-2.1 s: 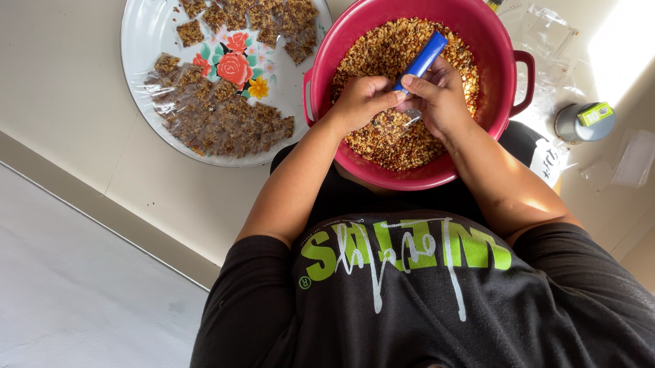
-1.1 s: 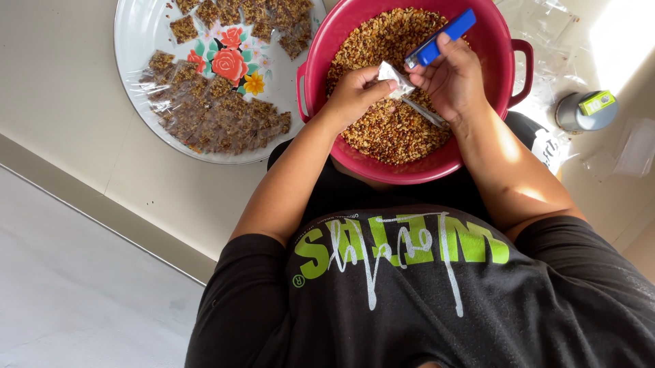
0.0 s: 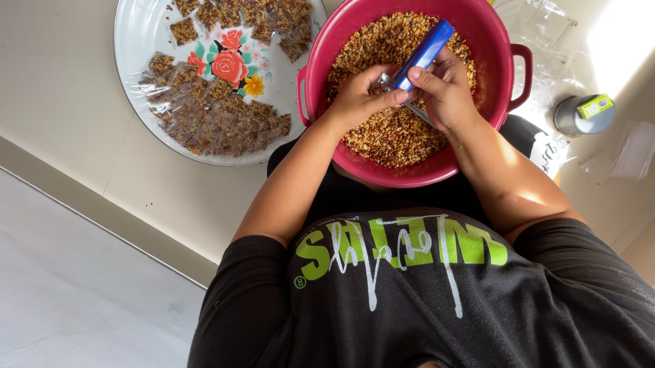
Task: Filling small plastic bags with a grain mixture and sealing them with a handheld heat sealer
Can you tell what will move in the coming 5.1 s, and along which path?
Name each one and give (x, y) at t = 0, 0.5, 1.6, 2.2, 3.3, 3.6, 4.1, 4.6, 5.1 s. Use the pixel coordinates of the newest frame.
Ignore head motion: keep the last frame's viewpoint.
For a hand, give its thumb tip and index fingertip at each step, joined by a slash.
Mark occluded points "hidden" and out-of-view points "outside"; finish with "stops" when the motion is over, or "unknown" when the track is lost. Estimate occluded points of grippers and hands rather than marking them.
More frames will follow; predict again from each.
small clear bag of grain: (390, 87) (393, 97) (396, 99) (395, 98) (387, 82) (386, 83) (383, 83) (382, 94) (383, 95)
left hand: (401, 93)/(404, 78) (403, 99)/(401, 94) (401, 97)/(399, 94) (400, 96)/(400, 94) (399, 92)/(399, 87) (397, 91)/(398, 87) (399, 90)/(397, 85) (404, 96)/(405, 92) (403, 96)/(400, 96)
right hand: (409, 71)/(417, 62) (404, 78)/(414, 67) (402, 77)/(414, 65) (402, 77)/(414, 62) (422, 56)/(423, 53) (416, 61)/(417, 52) (409, 68)/(418, 53) (404, 75)/(413, 66) (401, 77)/(412, 70)

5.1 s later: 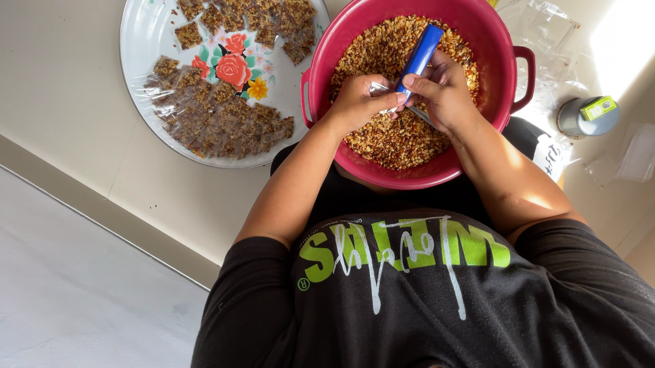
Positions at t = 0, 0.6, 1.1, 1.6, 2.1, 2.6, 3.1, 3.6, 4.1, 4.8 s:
blue stapler: (420, 61) (420, 60) (419, 60) (426, 56) (439, 59) (435, 68) (452, 70) stops
small clear bag of grain: (385, 97) (384, 96) (383, 96) (385, 90) (382, 75) (388, 70) (394, 70) (399, 74) stops
left hand: (405, 98)/(402, 98) (405, 97)/(399, 100) (404, 97)/(399, 99) (404, 103)/(403, 78) (390, 85)/(389, 68) (394, 88)/(391, 61) (394, 89)/(395, 65) (396, 92)/(391, 75) (393, 83)/(393, 78) (390, 90)/(393, 68)
right hand: (403, 80)/(414, 72) (403, 78)/(413, 69) (403, 77)/(414, 68) (412, 70)/(420, 62) (425, 76)/(451, 41) (424, 69)/(434, 53) (401, 84)/(409, 88) (404, 76)/(410, 73) (402, 80)/(408, 76) (396, 91)/(400, 88)

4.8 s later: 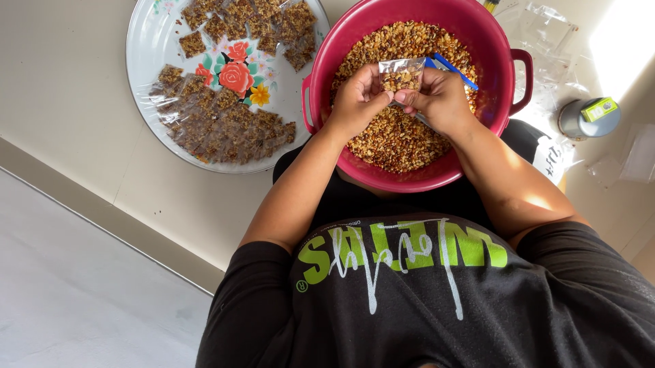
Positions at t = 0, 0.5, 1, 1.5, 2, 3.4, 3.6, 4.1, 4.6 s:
small clear bag of grain: (400, 77) (400, 78) (400, 79) (394, 76) (387, 57) (400, 80) (407, 78) (402, 72) (398, 75)
left hand: (390, 95)/(393, 73) (395, 94)/(387, 93) (394, 90)/(389, 90) (390, 82)/(390, 67) (394, 86)/(392, 67) (393, 89)/(390, 87) (401, 97)/(398, 88) (395, 90)/(392, 89) (397, 89)/(401, 78)
right hand: (397, 96)/(400, 92) (403, 88)/(411, 85) (403, 87)/(410, 84) (400, 91)/(407, 84) (398, 95)/(393, 71) (400, 88)/(402, 81) (408, 79)/(413, 80) (399, 94)/(404, 77) (403, 95)/(403, 80)

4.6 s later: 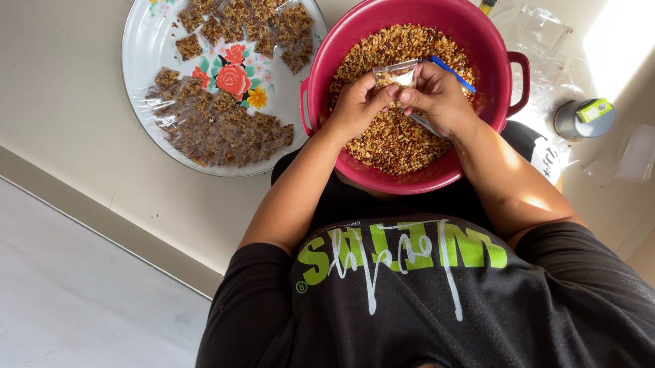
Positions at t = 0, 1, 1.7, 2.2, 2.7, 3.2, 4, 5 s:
small clear bag of grain: (396, 77) (397, 84) (402, 74) (206, 36) (210, 31) (213, 26) stops
metal spoon: (417, 119) (417, 119) (417, 119) (399, 106) (401, 104) (398, 105) stops
left hand: (395, 91)/(399, 80) (393, 92)/(388, 97) (390, 87)/(385, 87) (218, 52)/(212, 37) (206, 42)/(201, 40) (206, 27)/(204, 17) (279, 143)/(278, 129) (239, 121)/(254, 109)
right hand: (401, 97)/(401, 82) (400, 91)/(398, 91) (406, 88)/(412, 90) (403, 115)/(404, 113) (397, 127)/(396, 120) (390, 127)/(390, 122) (387, 119)/(391, 116) (384, 114)/(390, 112)

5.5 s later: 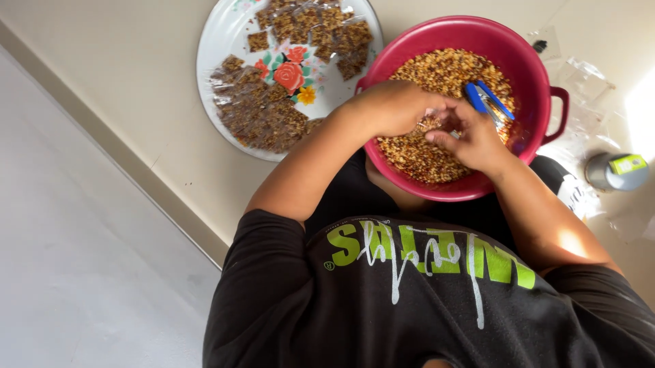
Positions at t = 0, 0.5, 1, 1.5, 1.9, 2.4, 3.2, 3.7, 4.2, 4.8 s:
small clear bag of grain: (430, 123) (451, 103) (447, 111) (448, 117) (447, 113) (445, 114) (448, 118) (446, 119) stops
metal spoon: (445, 128) (457, 139) stops
left hand: (419, 120)/(448, 113) (448, 92)/(454, 86) (441, 100)/(446, 95) (445, 102)/(450, 97) (442, 95)/(447, 93) (441, 97)/(446, 97) (440, 95)/(447, 93) (443, 99)/(442, 94) (444, 100)/(446, 99) (437, 102)/(442, 103)
right hand: (429, 140)/(436, 102) (453, 109)/(462, 85) (454, 101)/(454, 95) (449, 103)/(454, 99) (450, 99)/(451, 92) (456, 99)/(457, 94) (464, 99)/(468, 93) (455, 103)/(461, 97) (449, 103)/(456, 92) (451, 102)/(454, 101)

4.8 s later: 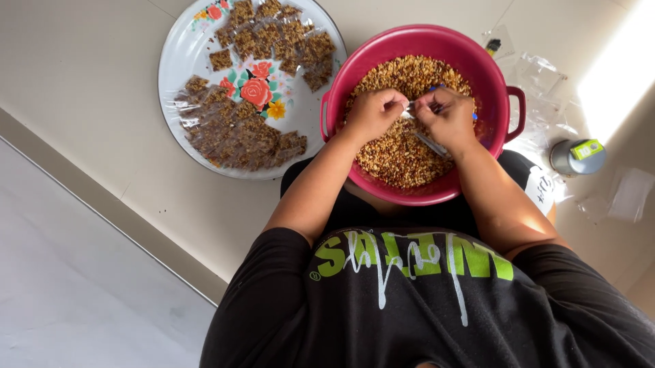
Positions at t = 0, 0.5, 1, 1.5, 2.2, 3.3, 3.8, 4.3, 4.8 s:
blue stapler: (450, 101) (450, 101) (450, 101) (450, 101) (450, 101) (462, 77) (441, 81) (438, 80) (433, 83)
small clear bag of grain: (408, 121) (408, 121) (411, 120) (408, 122) (409, 122) (409, 124) (409, 131) stops
right hand: (416, 103)/(419, 102) (412, 103)/(414, 102) (418, 98)/(420, 102) (414, 100)/(418, 103) (413, 107)/(416, 107) (443, 86)/(451, 86) (426, 87)/(429, 91) (423, 91)/(430, 92) (418, 94)/(426, 95)

